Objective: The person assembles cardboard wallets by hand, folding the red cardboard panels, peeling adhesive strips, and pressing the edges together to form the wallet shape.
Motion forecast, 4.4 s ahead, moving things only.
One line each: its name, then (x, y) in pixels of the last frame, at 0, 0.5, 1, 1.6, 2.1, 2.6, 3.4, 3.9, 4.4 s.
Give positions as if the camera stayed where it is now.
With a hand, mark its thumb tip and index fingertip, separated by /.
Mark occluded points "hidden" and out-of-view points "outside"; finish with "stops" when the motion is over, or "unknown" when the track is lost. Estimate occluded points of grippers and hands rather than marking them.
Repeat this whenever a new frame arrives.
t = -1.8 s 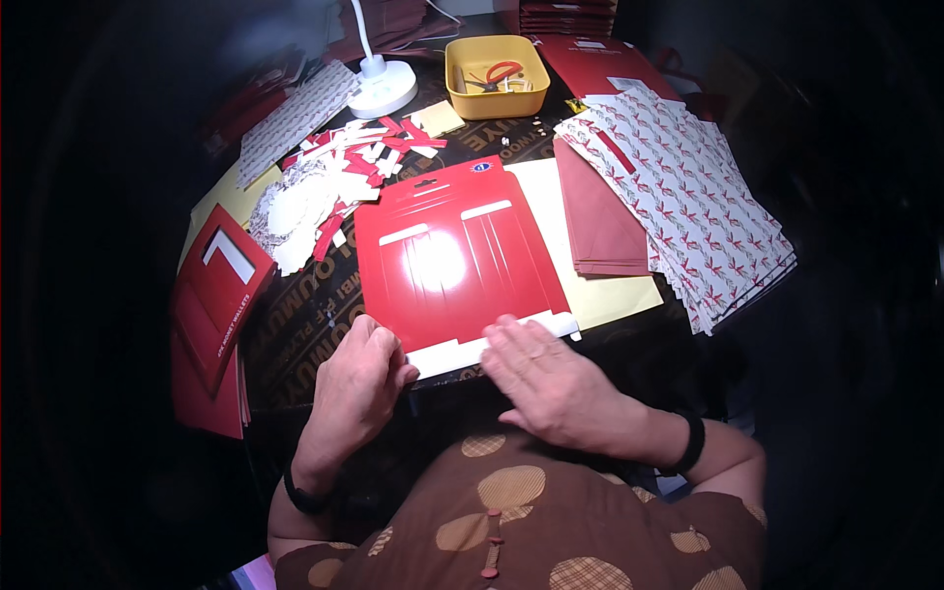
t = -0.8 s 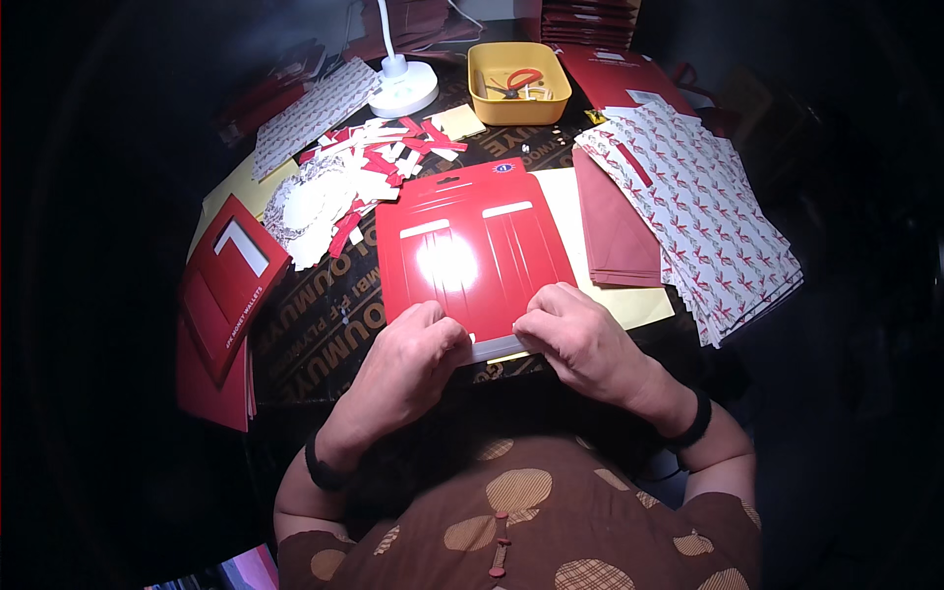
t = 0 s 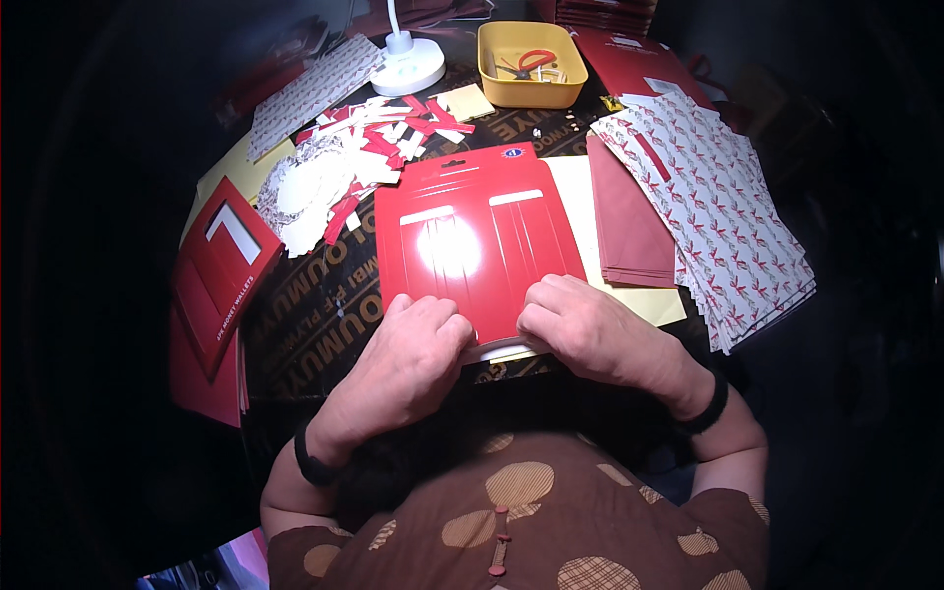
red cardboard money wallet package: (478, 249) (480, 248) (482, 247) (485, 249) (486, 254) (486, 256) (494, 255) (486, 256) (487, 273)
left hand: (460, 357)/(464, 347) (451, 359)/(462, 350) (456, 362)/(483, 347) (468, 374)/(484, 354) (433, 366)/(448, 360) (415, 366)/(423, 354) (409, 384)/(424, 354) (399, 379)/(417, 345) (349, 362)/(352, 330)
right hand: (531, 339)/(535, 332) (572, 339)/(574, 331) (587, 342)/(591, 336) (600, 372)/(581, 341) (519, 407)/(498, 346) (519, 410)/(499, 352) (514, 428)/(502, 352) (555, 383)/(552, 331) (558, 355)/(557, 355)

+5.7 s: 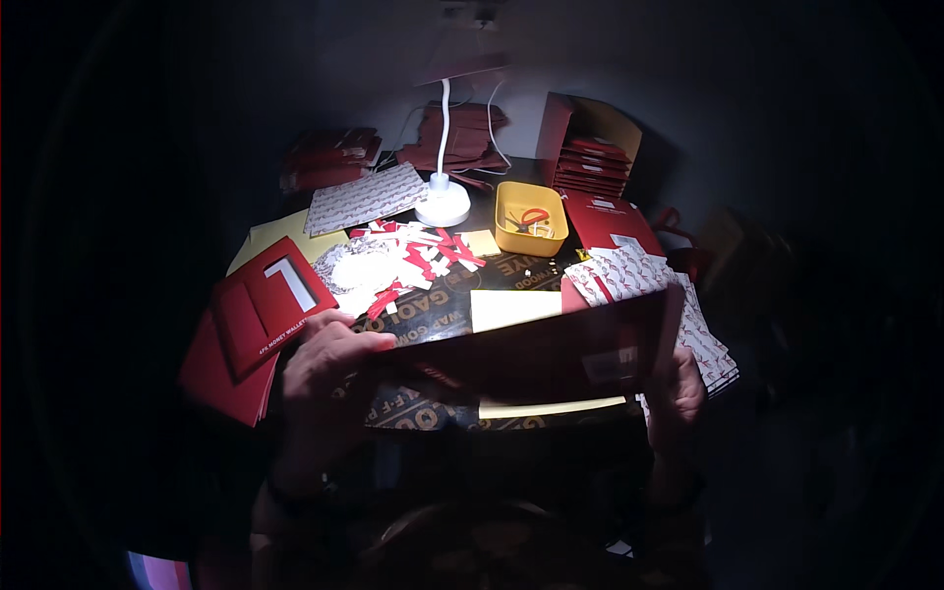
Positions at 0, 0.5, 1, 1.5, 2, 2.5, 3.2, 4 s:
red cardboard money wallet package: (538, 354) (479, 424) (479, 450) (478, 464) (478, 458) (491, 470) (515, 442) (499, 355)
left hand: (390, 367)/(385, 345) (384, 414)/(391, 392) (400, 458)/(405, 447) (406, 466)/(404, 458) (409, 467)/(408, 456) (425, 493)/(437, 480) (406, 472)/(418, 451) (349, 392)/(362, 386)
right hand: (648, 371)/(651, 364) (577, 421)/(581, 403) (543, 444)/(554, 423) (544, 458)/(547, 442) (537, 452)/(540, 445) (547, 463)/(549, 459) (626, 444)/(625, 425) (673, 397)/(657, 377)

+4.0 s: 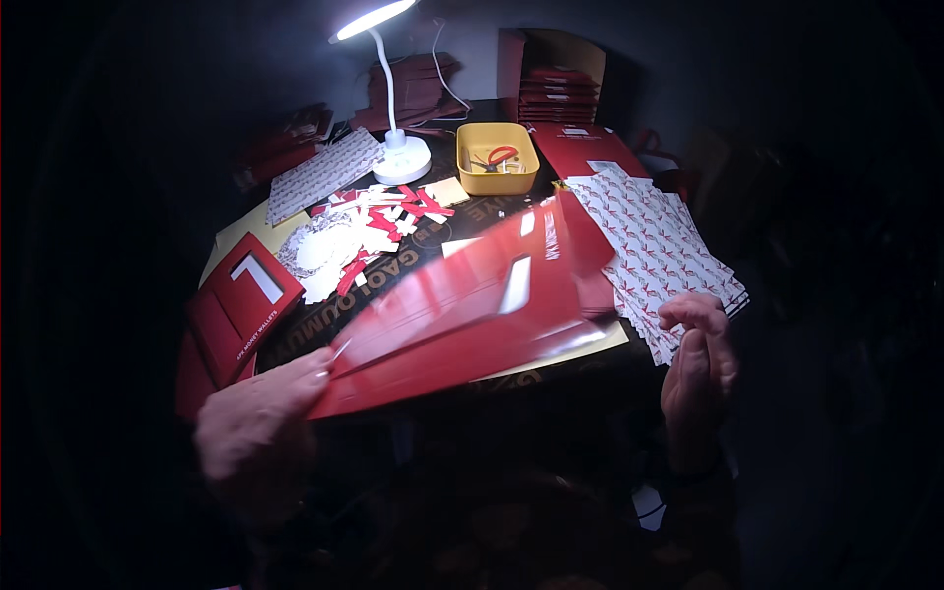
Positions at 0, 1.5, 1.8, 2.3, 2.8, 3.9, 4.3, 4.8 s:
red cardboard money wallet package: (469, 313) (461, 312) (467, 330) (467, 337) stops
left hand: (302, 388)/(316, 378) (460, 373)/(458, 347) (455, 392)/(459, 374) (458, 390)/(458, 379) (453, 374)/(459, 363) (449, 372)/(423, 348) (461, 369)/(454, 355) (446, 374)/(452, 366)
right hand: (689, 338)/(666, 313) (565, 336)/(546, 335) (536, 378)/(534, 355) (521, 380)/(513, 368) (515, 360)/(517, 351) (512, 363)/(508, 337) (506, 360)/(514, 345) (524, 359)/(528, 357)

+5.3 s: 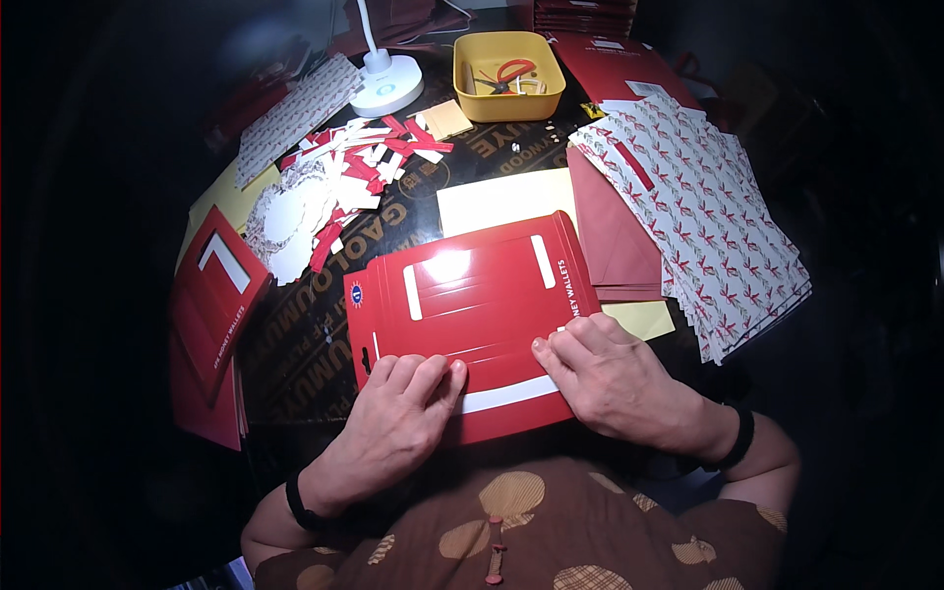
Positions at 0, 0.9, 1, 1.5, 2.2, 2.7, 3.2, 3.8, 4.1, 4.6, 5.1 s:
red cardboard money wallet package: (472, 330) (483, 323) (485, 321) (482, 324) (541, 412) (513, 399) (474, 337) stops
left hand: (443, 405)/(458, 366) (450, 402)/(461, 359) (447, 399)/(461, 356) (449, 391)/(464, 348) (413, 404)/(416, 382) (349, 354)/(367, 322) (348, 363)/(353, 341) (392, 392)/(391, 363) (438, 419)/(432, 361) (448, 428)/(431, 359) (454, 421)/(434, 387)
right hand: (569, 385)/(548, 343) (494, 436)/(490, 373) (503, 437)/(508, 367) (527, 465)/(506, 447) (641, 436)/(626, 411) (631, 321)/(616, 313) (646, 285)/(617, 258) (574, 334)/(557, 312) (582, 379)/(557, 372) (577, 411)/(548, 402) (573, 430)/(558, 407)

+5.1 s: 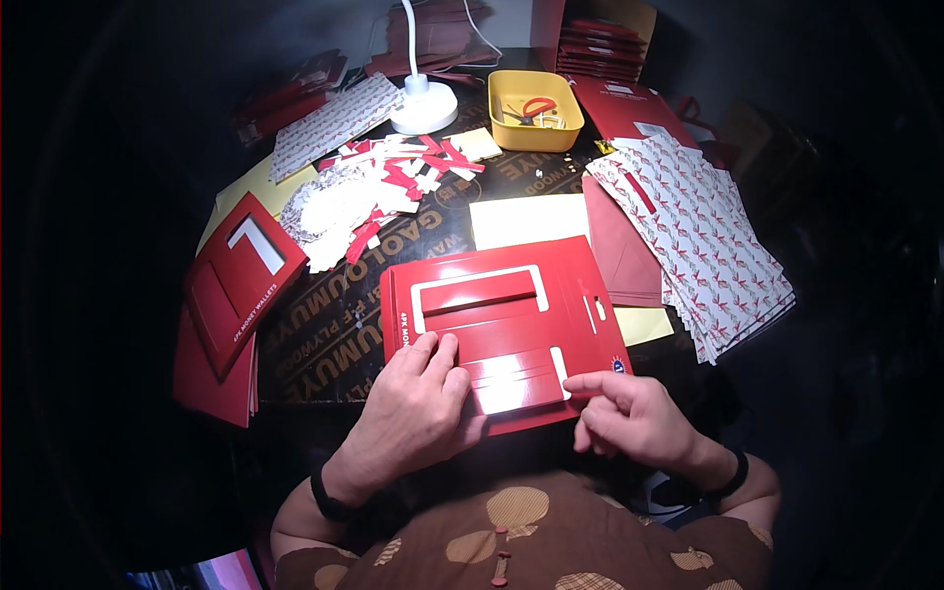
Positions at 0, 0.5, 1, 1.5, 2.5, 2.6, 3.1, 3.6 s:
left hand: (470, 414)/(457, 376) (470, 413)/(465, 378) (469, 400)/(467, 391) (460, 400)/(463, 390) (454, 372)/(438, 352) (457, 373)/(439, 350) (442, 377)/(439, 345) (454, 372)/(455, 360)
right hand: (586, 417)/(570, 399) (549, 394)/(547, 381) (546, 393)/(547, 385) (548, 392)/(549, 385) (501, 374)/(521, 355) (504, 377)/(523, 355) (540, 362)/(552, 342) (530, 362)/(537, 349)

